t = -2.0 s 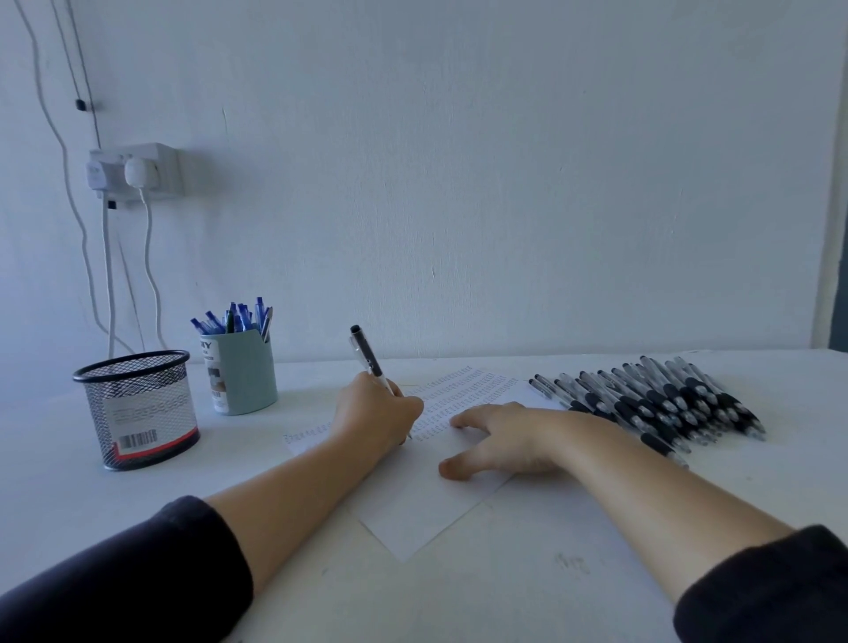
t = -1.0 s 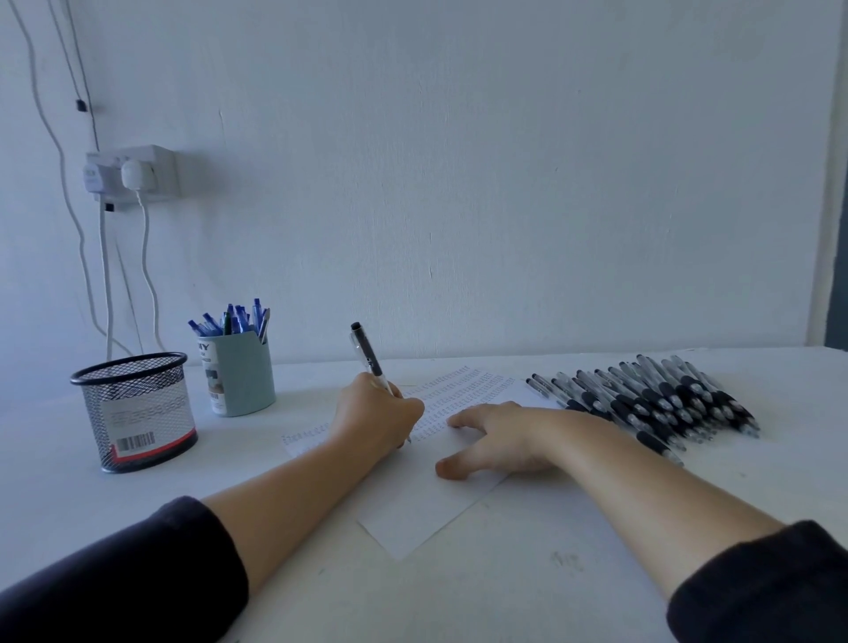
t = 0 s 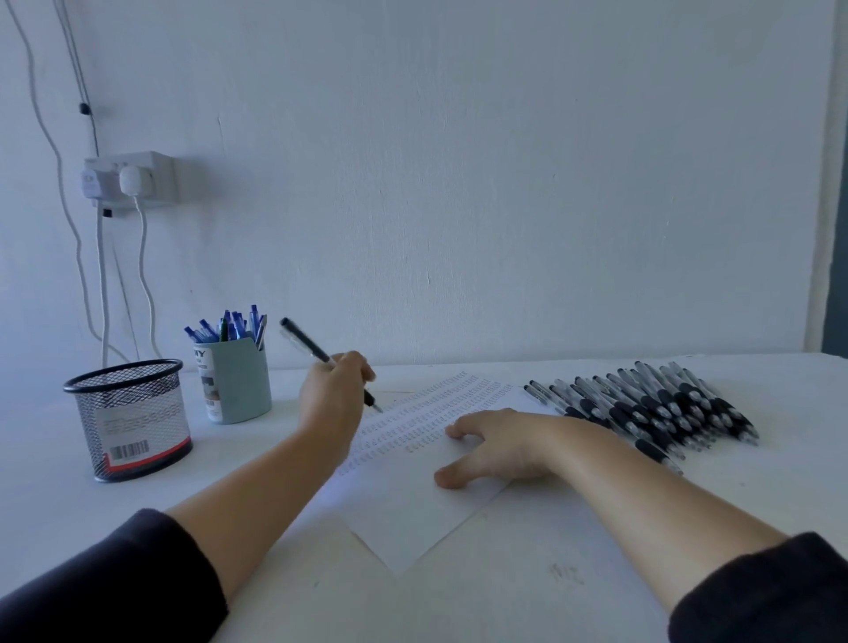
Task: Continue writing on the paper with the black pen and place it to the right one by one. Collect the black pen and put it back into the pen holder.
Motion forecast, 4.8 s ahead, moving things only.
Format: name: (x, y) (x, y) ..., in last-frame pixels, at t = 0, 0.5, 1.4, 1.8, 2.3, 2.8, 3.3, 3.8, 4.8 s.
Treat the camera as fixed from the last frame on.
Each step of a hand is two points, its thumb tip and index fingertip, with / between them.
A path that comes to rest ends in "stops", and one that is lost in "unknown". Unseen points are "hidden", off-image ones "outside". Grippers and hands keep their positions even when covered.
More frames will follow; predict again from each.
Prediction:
black pen: (331, 365) (365, 386) (467, 438) (506, 420) (504, 428) (504, 428) hidden hidden hidden
sheet of paper with writing: (411, 460) (441, 486) (424, 469) stops
black mesh pen holder: (132, 420) (132, 420) (132, 420) (114, 426) (224, 374) (400, 374) stops
bunch of black pens: (604, 410) (604, 410) (604, 410) (604, 410) (604, 410) (604, 410) (612, 406) (607, 413) (543, 341)
bunch of black pens: (670, 404) (670, 404) (670, 404) (670, 404) (670, 404) (642, 413) (664, 415) (667, 400) (661, 313)
left hand: (357, 363)/(369, 374) (370, 362)/(376, 372) (306, 356)/(295, 317) (191, 393)/(167, 378) (216, 339)/(220, 324) (412, 343)/(419, 336) (600, 369)/(539, 396) (617, 395)/(566, 395) (547, 339)/(541, 333)
right hand: (429, 476)/(440, 424) (436, 449)/(458, 457) (436, 437)/(442, 422) (514, 424)/(495, 430) (565, 383)/(555, 387) (599, 372)/(610, 365) (605, 403)/(650, 402) (629, 392)/(638, 381) (627, 319)/(640, 319)

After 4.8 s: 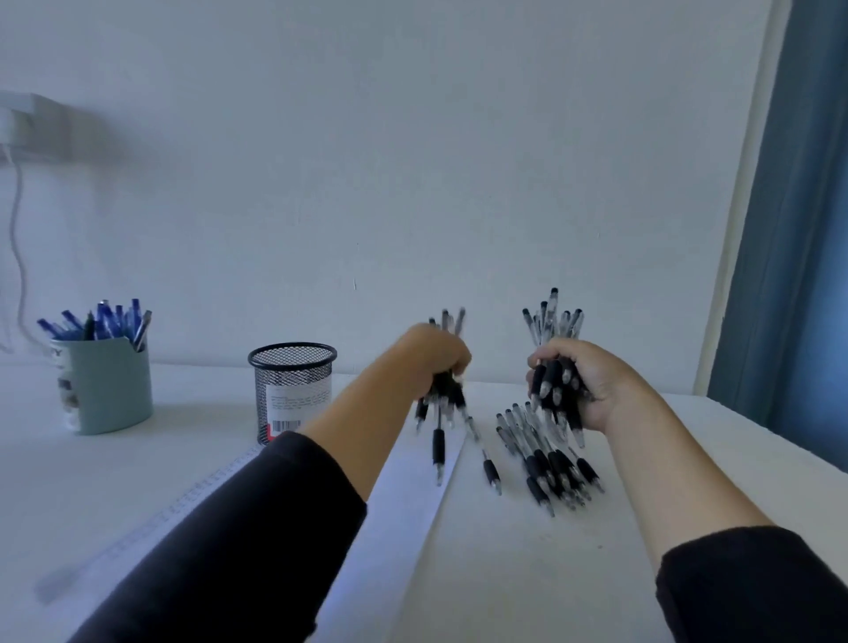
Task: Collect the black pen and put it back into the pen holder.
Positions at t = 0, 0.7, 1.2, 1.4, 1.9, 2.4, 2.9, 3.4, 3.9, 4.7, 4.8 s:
bunch of black pens: (443, 378) (248, 276) (276, 308) (274, 327) (273, 342) (281, 346) stops
bunch of black pens: (555, 365) (350, 288) (327, 296) (323, 287) (309, 323) (310, 346) stops
small bunch of black pens: (488, 457) (488, 457) (488, 457) (488, 457) (488, 457) (488, 457) (488, 457) (500, 459) (508, 470) (458, 405) (426, 356)
bunch of black pens: (549, 459) (549, 459) (549, 459) (549, 459) (549, 459) (549, 459) (549, 459) (557, 462) (569, 458) (535, 393) (511, 368)
left hand: (453, 371)/(450, 362) (276, 289)/(238, 237) (302, 313)/(288, 276) (308, 297)/(278, 278) (271, 278)/(269, 285) (275, 286)/(287, 283) (302, 243)/(304, 219) (532, 423)/(483, 406) (525, 438)/(510, 435) (468, 382)/(470, 376) (440, 327)/(439, 320)
right hand: (529, 361)/(539, 364) (328, 292)/(365, 269) (314, 300)/(351, 272) (309, 292)/(329, 279) (276, 292)/(312, 281) (304, 264)/(303, 280) (451, 319)/(457, 322) (526, 437)/(556, 426) (535, 446)/(556, 430) (510, 393)/(514, 380) (474, 359)/(483, 344)

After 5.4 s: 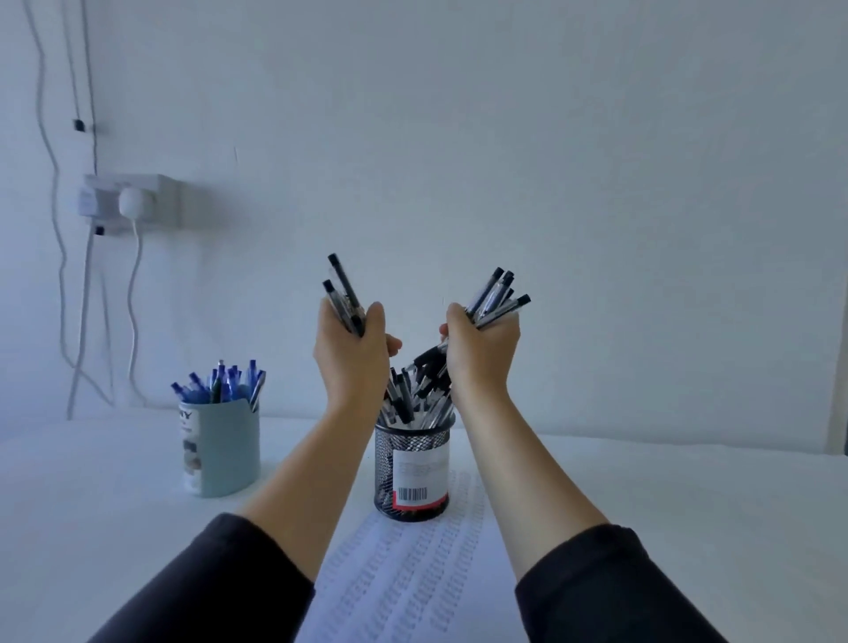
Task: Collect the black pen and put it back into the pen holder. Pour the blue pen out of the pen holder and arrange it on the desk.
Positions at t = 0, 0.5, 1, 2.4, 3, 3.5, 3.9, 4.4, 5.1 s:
black mesh pen holder: (413, 468) (413, 468) (413, 468) (413, 468) (413, 468) (413, 468) (406, 469) (456, 438) (657, 458)
small bunch of black pens: (362, 325) (389, 362) (392, 360) (388, 403) hidden hidden hidden hidden hidden
bunch of black pens: (466, 331) (434, 364) (427, 360) (416, 399) hidden hidden hidden hidden hidden
left hand: (370, 304)/(363, 317) (405, 367)/(407, 354) (395, 311)/(399, 304) (390, 334)/(403, 355) (381, 346)/(406, 366) (383, 365)/(398, 383) (360, 388)/(384, 395) (402, 488)/(427, 459) (439, 510)/(432, 479)
right hand: (456, 314)/(470, 308) (403, 361)/(419, 348) (395, 303)/(454, 300) (406, 337)/(417, 315) (395, 365)/(380, 358) (391, 358)/(411, 321) (377, 430)/(432, 356) (436, 426)/(452, 401) (614, 429)/(712, 418)

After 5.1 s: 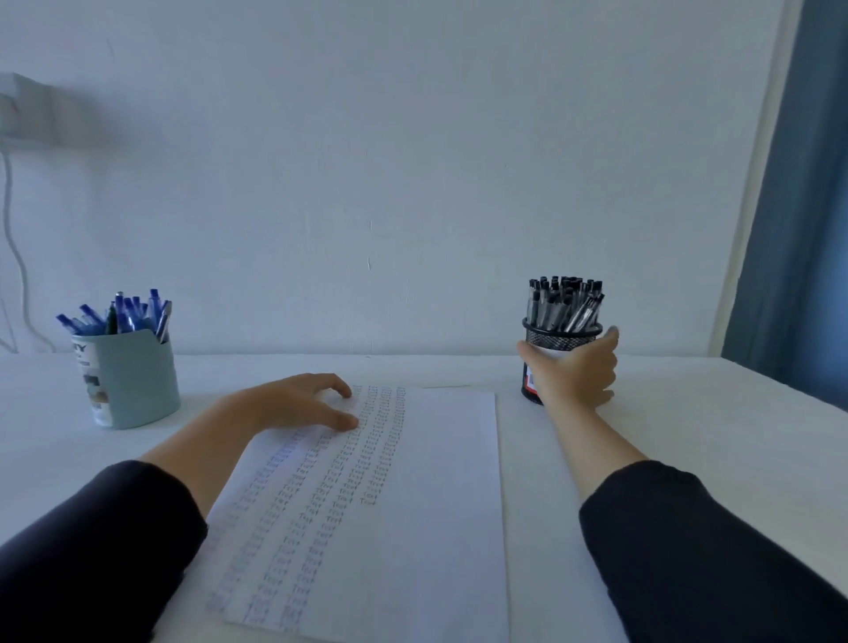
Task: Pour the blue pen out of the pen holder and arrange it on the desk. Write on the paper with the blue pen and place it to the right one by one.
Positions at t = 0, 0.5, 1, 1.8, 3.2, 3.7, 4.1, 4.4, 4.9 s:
sheet of paper with writing: (378, 491) (378, 491) (378, 491) (378, 491) (378, 491) (431, 477) (402, 483) (391, 492) (384, 493)
pale green pen holder: (129, 378) (129, 378) (127, 376) (205, 372) (76, 383) stops
bunch of blue pens: (121, 317) (121, 317) (124, 317) (247, 424) (231, 467) (190, 461) (167, 446) stops
blue pen: hidden hidden hidden hidden hidden hidden (243, 413) (251, 423) (275, 365)
left hand: (360, 423)/(356, 398) (311, 322)/(284, 264) (171, 358)/(56, 320) (201, 428)/(226, 355) (290, 405)/(263, 392) (245, 438)/(263, 422) (227, 377)/(239, 371) (224, 414)/(273, 407) (276, 350)/(281, 353)
right hand: (523, 342)/(608, 327) (380, 406)/(381, 344) (359, 450)/(363, 423) (171, 421)/(244, 371) (285, 360)/(305, 357) (402, 430)/(397, 405) (391, 420)/(398, 401) (401, 410)/(408, 406) (428, 436)/(413, 412)

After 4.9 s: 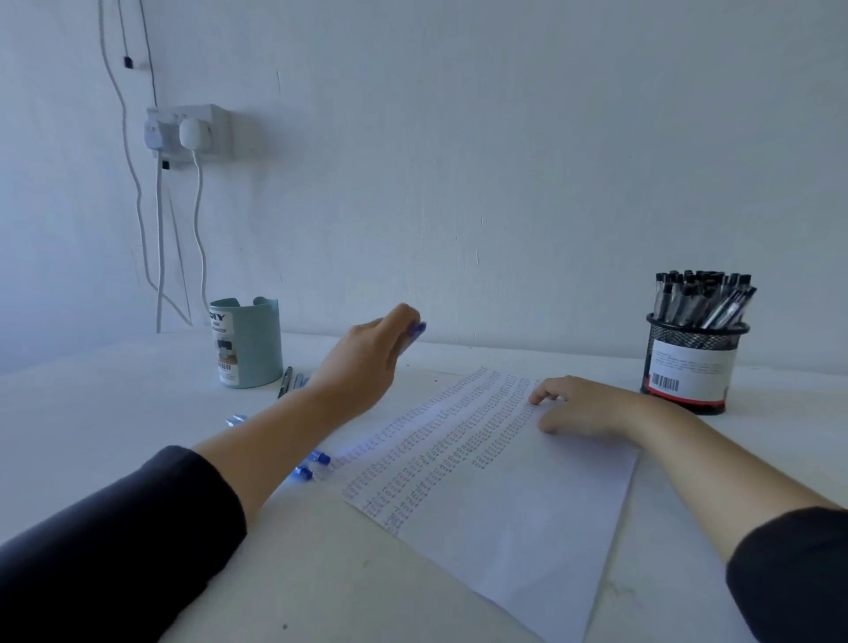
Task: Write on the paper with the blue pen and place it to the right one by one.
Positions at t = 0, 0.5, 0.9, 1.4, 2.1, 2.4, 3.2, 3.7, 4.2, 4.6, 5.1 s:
sheet of paper with writing: (493, 475) (493, 475) (493, 475) (490, 469) (493, 457) stops
blue pen: (408, 337) (422, 366) (403, 371) (431, 359) (425, 367) (433, 370) (436, 374) (437, 374) stops
left hand: (409, 325)/(411, 329) (487, 385)/(434, 381) (462, 392)/(416, 393) (468, 313)/(462, 361) (460, 400)/(461, 399) (458, 411)/(461, 419) (461, 413)/(464, 424) stops
right hand: (540, 424)/(523, 400) (537, 420)/(522, 402) (535, 423)/(525, 404) (502, 444)/(495, 383) (480, 448)/(469, 396) stops

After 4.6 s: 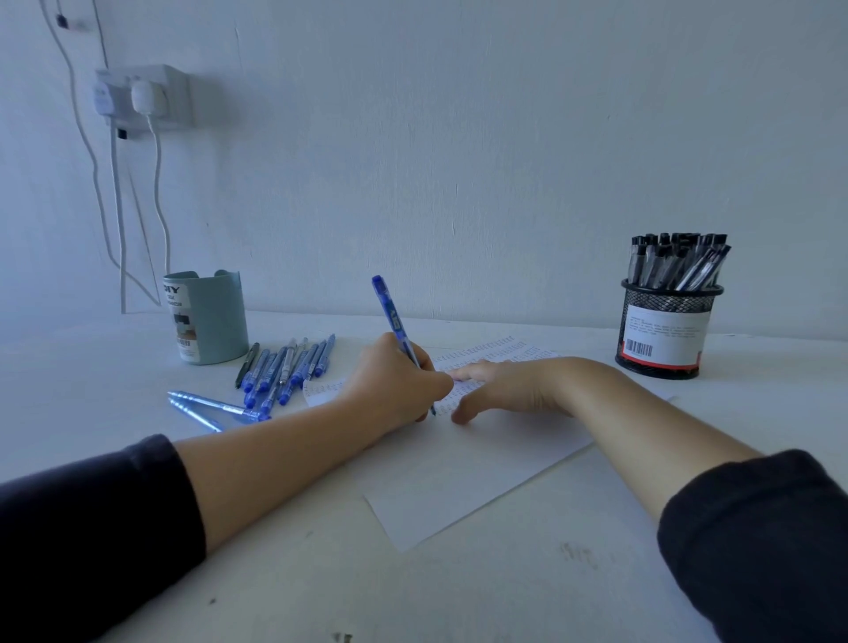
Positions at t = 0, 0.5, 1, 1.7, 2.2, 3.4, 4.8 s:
sheet of paper with writing: (461, 431) (461, 431) (450, 432) (449, 431) (449, 431) (449, 431) (430, 422)
blue pen: (404, 343) (405, 341) (320, 299) (367, 325) (417, 318) (582, 352) (582, 352)
blue pen: (325, 355) (325, 355) (325, 355) (325, 355) (325, 355) (321, 352) (311, 321)
left hand: (433, 384)/(431, 397) (431, 382)/(431, 395) (338, 285)/(340, 294) (378, 306)/(391, 316) (409, 306)/(398, 308) (336, 351)/(307, 365) (280, 257)/(313, 268)
right hand: (447, 417)/(438, 370) (446, 415)/(439, 370) (472, 343)/(465, 346) (490, 341)/(496, 355) (455, 356)/(459, 361) (456, 415)/(451, 376) (460, 407)/(465, 373)

